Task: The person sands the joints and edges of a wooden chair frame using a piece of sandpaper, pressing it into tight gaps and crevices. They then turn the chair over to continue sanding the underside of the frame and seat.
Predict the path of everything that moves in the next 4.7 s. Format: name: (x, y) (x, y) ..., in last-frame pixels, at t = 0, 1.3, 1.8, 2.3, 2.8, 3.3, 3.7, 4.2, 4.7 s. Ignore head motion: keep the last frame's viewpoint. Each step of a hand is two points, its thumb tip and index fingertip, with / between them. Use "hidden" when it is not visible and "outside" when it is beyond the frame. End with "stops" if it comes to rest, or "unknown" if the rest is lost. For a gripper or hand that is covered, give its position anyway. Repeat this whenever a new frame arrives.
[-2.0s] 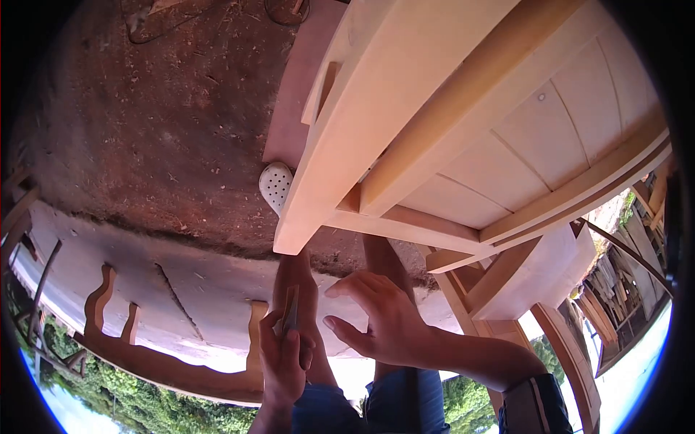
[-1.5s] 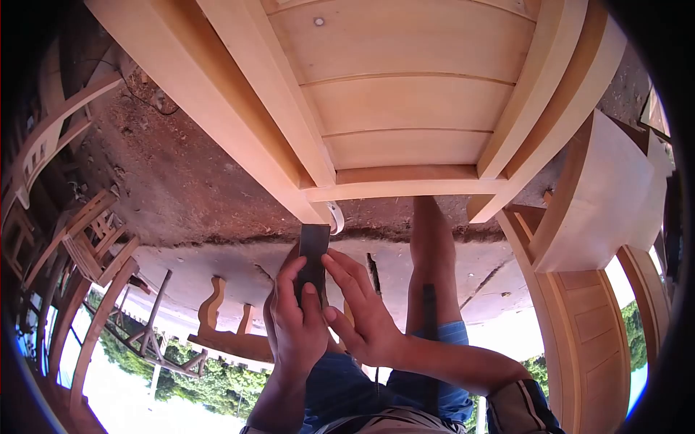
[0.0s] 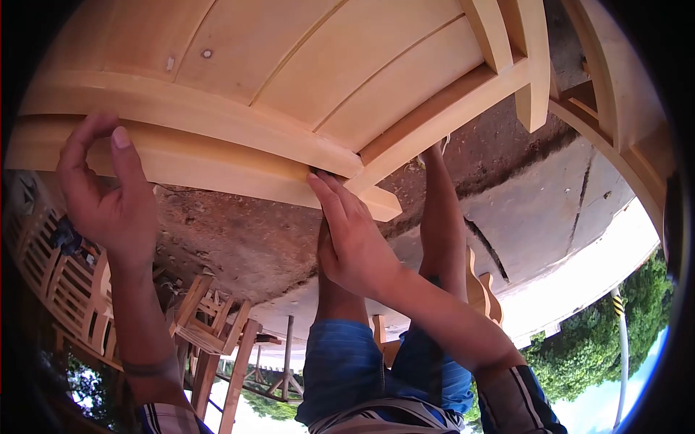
folded gray sandpaper: (324, 195) (326, 213) (327, 203) (319, 197) (322, 214) (324, 200) (325, 212) stops
left hand: (116, 150)/(92, 127) (137, 165)/(122, 149) (120, 76)/(95, 62) (129, 74)/(104, 58) stops
right hand: (332, 235)/(318, 180) (338, 240)/(333, 185) (333, 221)/(327, 169) (328, 229)/(327, 170) (326, 241)/(327, 179) (333, 224)/(326, 172) (332, 235)/(329, 174) stops

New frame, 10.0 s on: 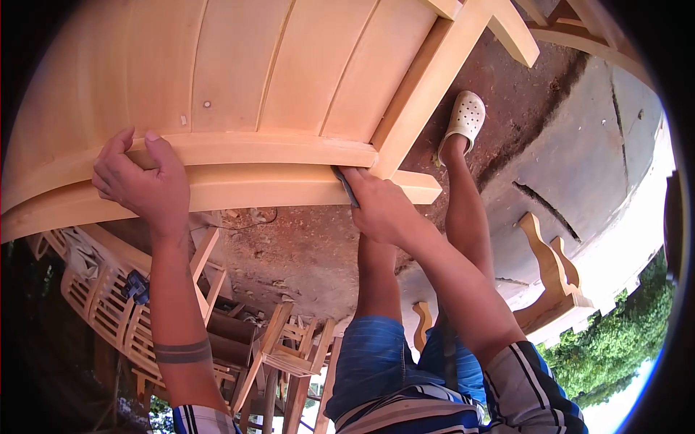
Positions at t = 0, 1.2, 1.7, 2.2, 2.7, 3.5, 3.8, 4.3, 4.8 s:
folded gray sandpaper: (346, 187) (366, 265) (362, 207) (343, 196) (347, 194) (348, 201) (349, 202) (347, 196) (342, 191)
left hand: (152, 134)/(130, 128) (140, 135)/(117, 139) (142, 136)/(120, 138) (147, 133)/(124, 130) stops
right hand: (365, 210)/(348, 168) (401, 303)/(368, 252) (381, 250)/(364, 184) (367, 232)/(355, 171) (367, 225)/(363, 174) (364, 223)/(360, 173) (366, 225)/(364, 175) (360, 219)/(364, 187) (352, 215)/(353, 189)

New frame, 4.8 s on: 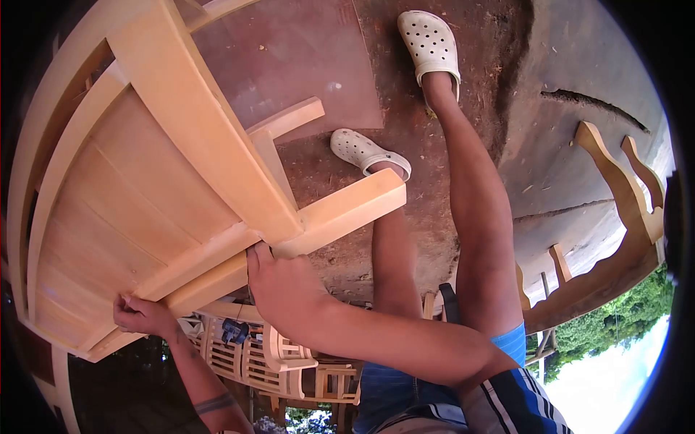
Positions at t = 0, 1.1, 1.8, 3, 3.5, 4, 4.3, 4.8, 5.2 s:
folded gray sandpaper: (251, 271) (256, 275) (255, 270) (275, 339) (260, 351) (255, 298) (262, 287) (258, 273) (255, 285)
right hand: (271, 288)/(267, 259) (284, 301)/(256, 249) (278, 293)/(249, 247) (311, 375)/(265, 319) (290, 383)/(255, 345) (286, 331)/(249, 289) (293, 316)/(258, 270) (281, 293)/(263, 248) (276, 305)/(254, 248)

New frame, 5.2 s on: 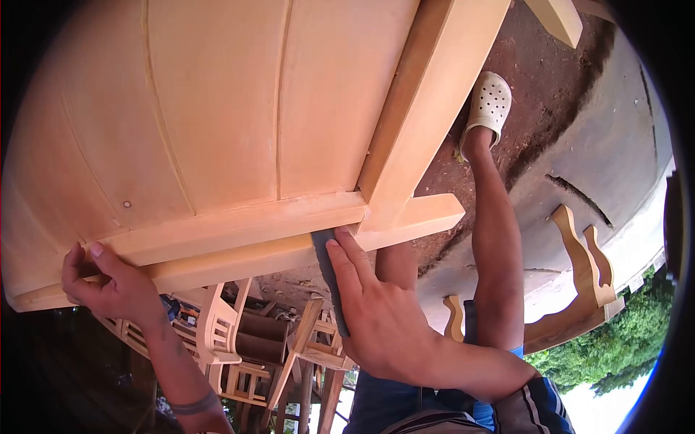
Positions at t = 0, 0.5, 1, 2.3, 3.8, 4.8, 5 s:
right hand: (351, 305)/(344, 230) (354, 306)/(348, 244) (348, 297)/(346, 241) (360, 310)/(345, 259) (351, 291)/(344, 236) (350, 294)/(341, 235) (348, 303)/(341, 239)

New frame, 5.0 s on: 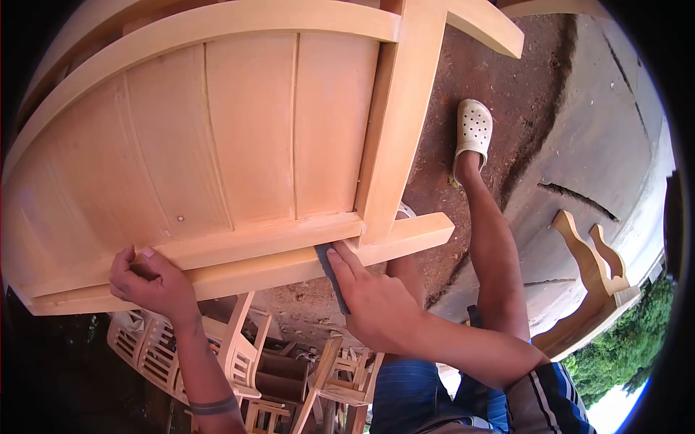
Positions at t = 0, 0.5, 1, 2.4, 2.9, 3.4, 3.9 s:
folded gray sandpaper: (331, 277) (327, 277) (381, 343) (338, 328) (341, 315) (335, 327) (342, 331)
left hand: (146, 251)/(129, 248) (145, 252)/(127, 250) (144, 252)/(125, 251) (343, 339)/(350, 338) (344, 328)/(354, 327) (339, 334)/(348, 332) (344, 337)/(354, 336)
right hand: (354, 300)/(345, 250) (347, 302)/(328, 250) (414, 350)/(375, 326) (379, 273)/(367, 245) (353, 266)/(367, 222) (384, 261)/(359, 230) (380, 259)/(345, 236)

